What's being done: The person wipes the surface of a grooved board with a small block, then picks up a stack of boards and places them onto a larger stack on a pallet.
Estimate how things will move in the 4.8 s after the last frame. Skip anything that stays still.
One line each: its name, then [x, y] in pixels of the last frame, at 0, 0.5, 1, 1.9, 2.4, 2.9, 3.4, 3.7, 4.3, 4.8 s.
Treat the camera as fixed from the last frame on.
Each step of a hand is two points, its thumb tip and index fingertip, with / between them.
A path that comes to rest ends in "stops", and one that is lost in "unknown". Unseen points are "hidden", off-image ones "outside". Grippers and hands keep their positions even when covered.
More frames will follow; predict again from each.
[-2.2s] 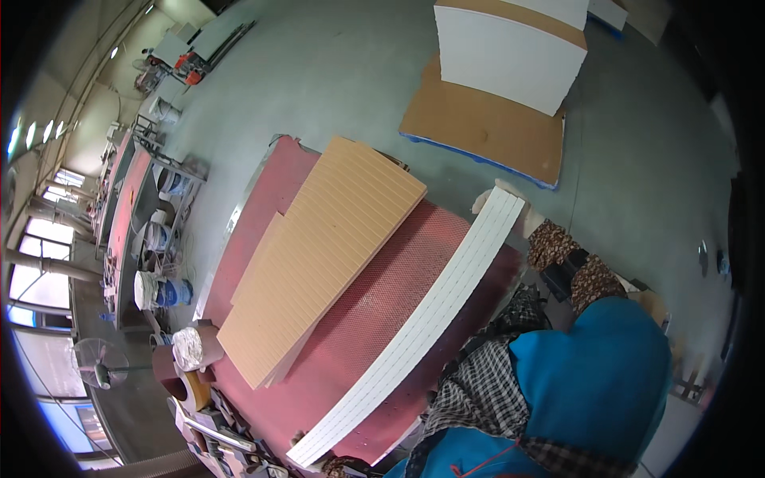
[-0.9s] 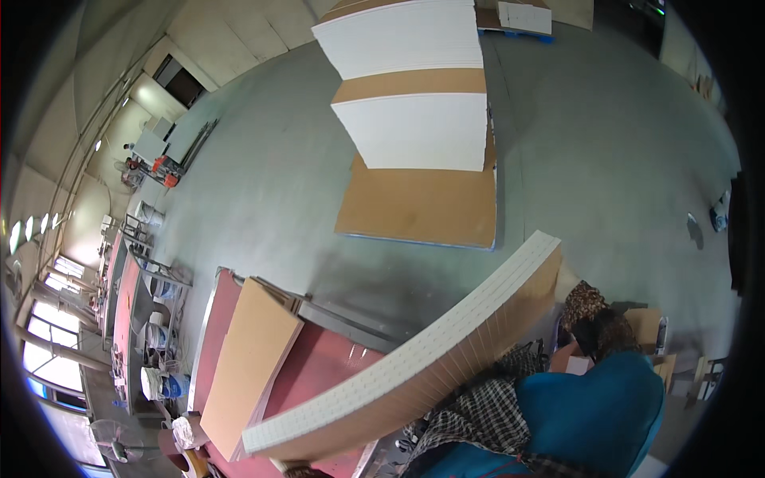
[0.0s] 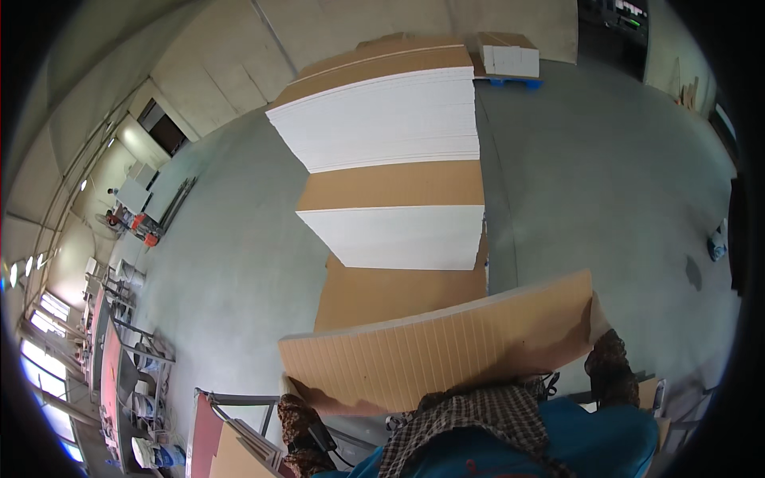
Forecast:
stack of grooved brown boards with white edges: [440, 351] [465, 270] [435, 227] [380, 199] [375, 193] [395, 188] [391, 188] [339, 180] stops
left hand: [282, 371]/[291, 369] [301, 330]/[314, 337] [340, 285]/[343, 290] [314, 242]/[324, 251] [313, 229]/[321, 238] [396, 215]/[399, 234] [432, 204]/[440, 211] [442, 216]/[451, 223] [416, 471]/[418, 456] outside
right hand: [591, 289]/[575, 292] [571, 212]/[556, 223] [571, 200]/[560, 210] [540, 203]/[533, 219] [523, 197]/[517, 214] [497, 196]/[498, 215] [500, 194]/[504, 204] [505, 219]/[514, 219] [456, 356]/[461, 348] [291, 415]/[299, 404]

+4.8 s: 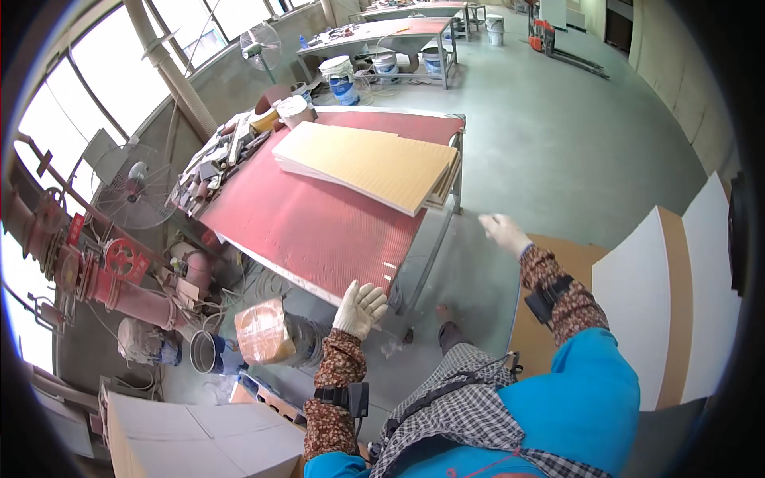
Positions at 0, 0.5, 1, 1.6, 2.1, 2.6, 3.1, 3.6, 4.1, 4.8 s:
stack of grooved brown boards with white edges: [361, 161] [359, 170] [357, 169] [356, 169] [343, 183] [335, 208] [342, 227] [330, 225] [290, 219] [293, 211]
left hand: [352, 283]/[369, 287] [391, 212]/[400, 225] [394, 217]/[401, 224] [388, 222]/[394, 230] [364, 247]/[370, 259] [360, 283]/[371, 294] [399, 305]/[408, 327] [403, 321]/[402, 328] [321, 247]/[330, 260] [276, 163]/[286, 164]
right hand: [480, 221]/[485, 227] [439, 168]/[451, 162] [440, 175]/[453, 170] [434, 187]/[450, 194] [417, 227]/[437, 226] [413, 270]/[410, 275] [436, 281]/[445, 273] [420, 305]/[445, 280] [401, 339]/[421, 310] [482, 354]/[487, 345]

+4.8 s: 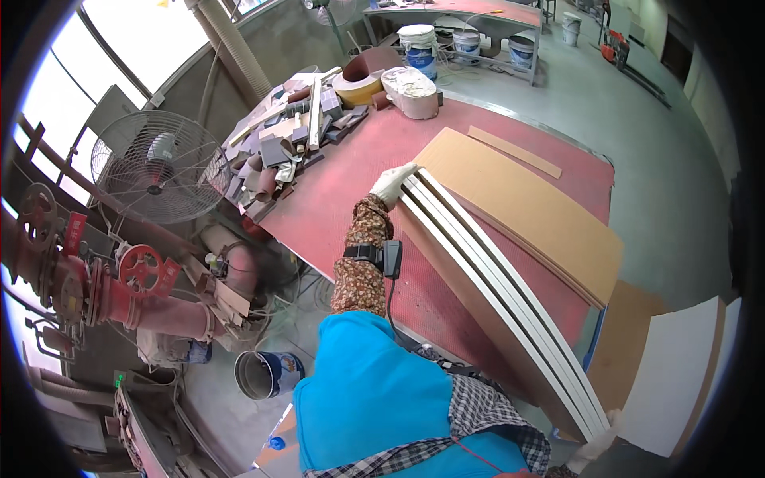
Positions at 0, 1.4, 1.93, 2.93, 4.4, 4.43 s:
stack of grooved brown boards with white edges: [502, 293] [487, 349] [473, 350] [506, 358] [589, 393] [594, 393]
left hand: [409, 172]/[416, 172] [307, 211]/[345, 211] [344, 229]/[361, 230] [447, 182]/[450, 177] [594, 258]/[595, 251] [597, 257]/[598, 251]
right hand: [612, 420]/[611, 410] [608, 431]/[595, 404] [593, 421]/[577, 412] [556, 423]/[564, 421] outside outside

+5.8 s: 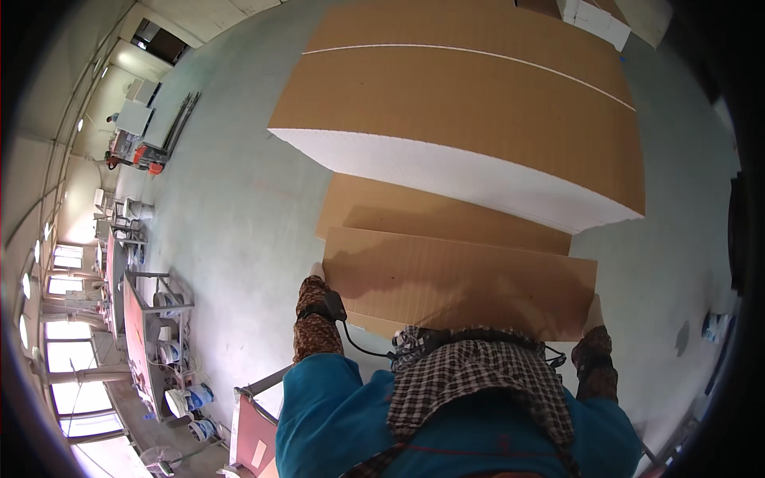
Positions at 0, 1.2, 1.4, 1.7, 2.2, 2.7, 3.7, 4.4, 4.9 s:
stack of grooved brown boards with white edges: [457, 283] [415, 242] [424, 237] [425, 230] [426, 237] stops
left hand: [320, 264]/[324, 267] [308, 237]/[324, 245] [319, 231]/[334, 242] [315, 236]/[333, 238] [330, 249]/[323, 240] [335, 305]/[344, 314] [412, 433]/[420, 429] [433, 477]/[436, 471] outside
right hand: [591, 291]/[578, 289] [575, 296]/[564, 297] [582, 291]/[568, 285] [545, 309]/[546, 295] [573, 288]/[549, 282] [571, 254]/[583, 244] [564, 188]/[569, 172] [335, 392]/[333, 377] [289, 409]/[296, 406]

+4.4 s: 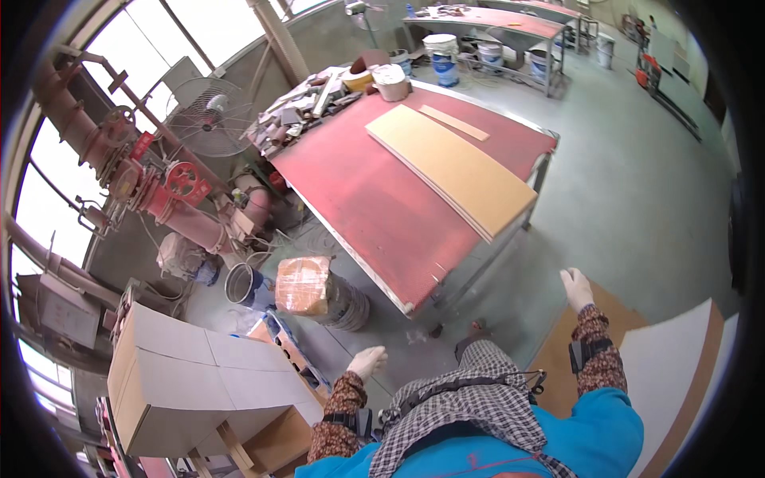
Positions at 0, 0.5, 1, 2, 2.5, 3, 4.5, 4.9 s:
stack of grooved brown boards with white edges: [445, 165] [449, 167] [419, 167] [350, 167] [402, 264] [324, 258] [381, 293] [383, 278]
left hand: [381, 348]/[385, 351] [362, 329]/[366, 337] [382, 270]/[385, 271] [341, 157]/[351, 161] [346, 147]/[354, 150] [349, 136]/[369, 147] [318, 174]/[332, 175] unknown
right hand: [564, 272]/[570, 272] [528, 197]/[520, 204] [500, 241]/[502, 242] [441, 301]/[461, 276] [434, 415]/[477, 417] outside/[412, 469] [483, 389]/[466, 375] [473, 374]/[467, 371]

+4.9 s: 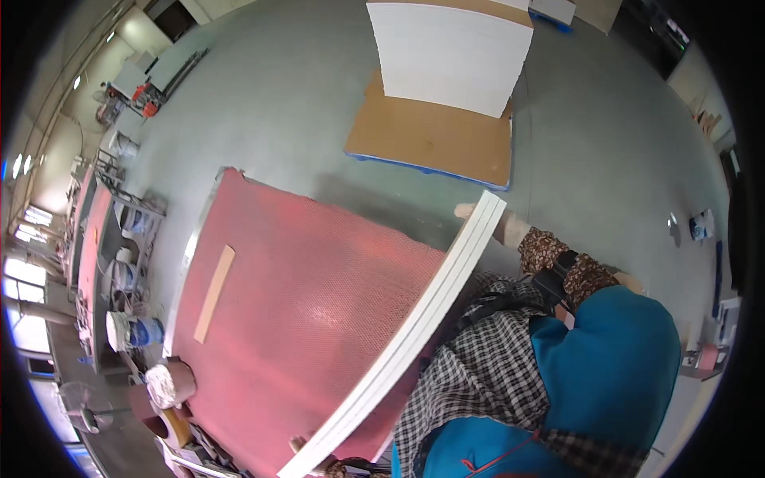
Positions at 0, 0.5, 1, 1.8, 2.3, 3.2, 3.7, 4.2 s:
stack of grooved brown boards with white edges: [412, 335] [408, 321] [431, 281] [474, 176] [454, 95] [451, 66] [441, 62] [439, 54]
right hand: [464, 213]/[461, 222] [465, 209]/[464, 209] [529, 188]/[512, 191] [584, 160]/[580, 171] [574, 91]/[567, 118] [553, 66]/[548, 89] [550, 78]/[547, 100] [553, 78]/[547, 94]

